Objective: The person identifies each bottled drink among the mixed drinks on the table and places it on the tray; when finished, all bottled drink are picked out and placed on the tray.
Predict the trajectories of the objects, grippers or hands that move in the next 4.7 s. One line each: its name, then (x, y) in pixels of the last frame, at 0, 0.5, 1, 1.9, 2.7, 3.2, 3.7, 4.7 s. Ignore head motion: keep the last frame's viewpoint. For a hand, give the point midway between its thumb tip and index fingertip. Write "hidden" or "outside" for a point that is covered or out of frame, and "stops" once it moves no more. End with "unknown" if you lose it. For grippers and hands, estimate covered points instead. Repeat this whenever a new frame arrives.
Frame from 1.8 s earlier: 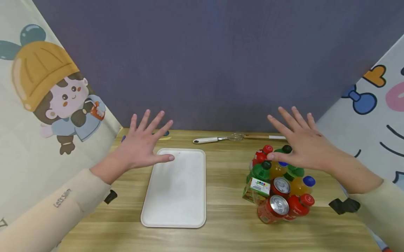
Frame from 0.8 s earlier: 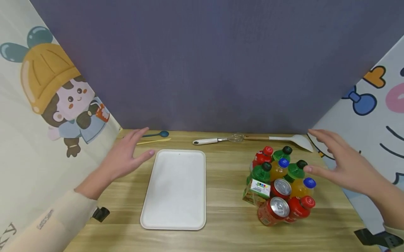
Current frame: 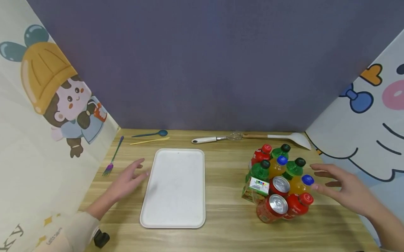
orange soda bottle with blue cap: (299, 185) (299, 185) (299, 185) (299, 185) (300, 185) (303, 184) (314, 180) (325, 163)
left hand: (146, 166) (150, 174) (150, 178) (150, 180) stops
right hand: (315, 177) (312, 181) (311, 185) (306, 185) (308, 183) (313, 181) (328, 174) (343, 150)

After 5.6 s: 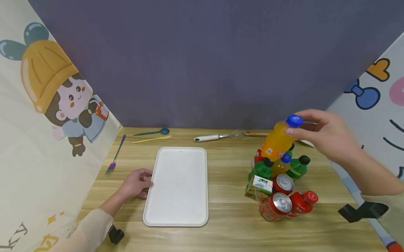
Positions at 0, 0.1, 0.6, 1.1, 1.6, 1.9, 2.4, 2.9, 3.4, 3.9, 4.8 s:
orange soda bottle with blue cap: (280, 140) (272, 139) (237, 134) (210, 135) (189, 140) (179, 142) (168, 147) (165, 147) stops
right hand: (292, 127) (283, 126) (243, 121) (211, 123) (188, 128) (176, 131) (164, 136) (161, 136) (160, 136) (161, 137) (177, 127)

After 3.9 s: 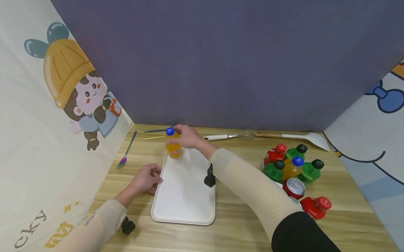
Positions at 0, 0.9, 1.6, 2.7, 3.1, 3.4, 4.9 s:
right hand: (171, 135) (186, 125) (227, 118) (290, 131) (308, 143) (312, 150) (323, 168)

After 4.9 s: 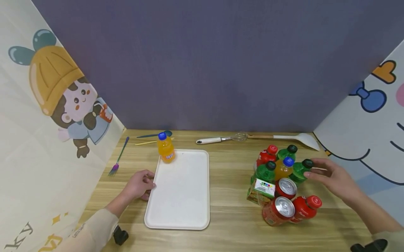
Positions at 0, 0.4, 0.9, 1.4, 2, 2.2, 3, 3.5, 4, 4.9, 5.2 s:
green soda bottle with dark cap: (300, 171) (300, 171) (300, 171) (300, 171) (300, 169) (299, 169) (299, 168) (302, 164) (307, 160) (299, 142) (277, 136)
right hand: (312, 167) (309, 167) (307, 168) (307, 169) (306, 168) (306, 168) (309, 165) (315, 159) (325, 152) (320, 130) (298, 124)

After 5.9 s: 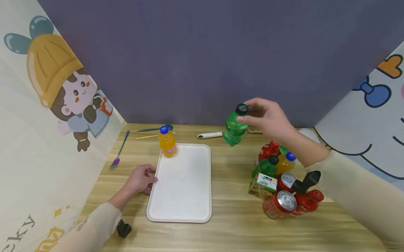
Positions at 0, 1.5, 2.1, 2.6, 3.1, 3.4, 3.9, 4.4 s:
green soda bottle with dark cap: (235, 126) (190, 139) (185, 143) stops
right hand: (242, 114) (188, 130) (183, 135) (182, 134) (183, 133) (182, 132) (184, 133) (196, 128)

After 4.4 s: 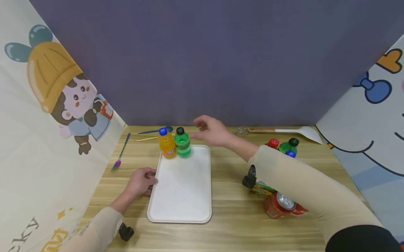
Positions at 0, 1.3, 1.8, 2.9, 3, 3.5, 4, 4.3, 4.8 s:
right hand: (193, 129) (274, 123) (294, 133) (297, 145) (297, 145) (293, 146) (294, 145) (295, 144) (298, 141)

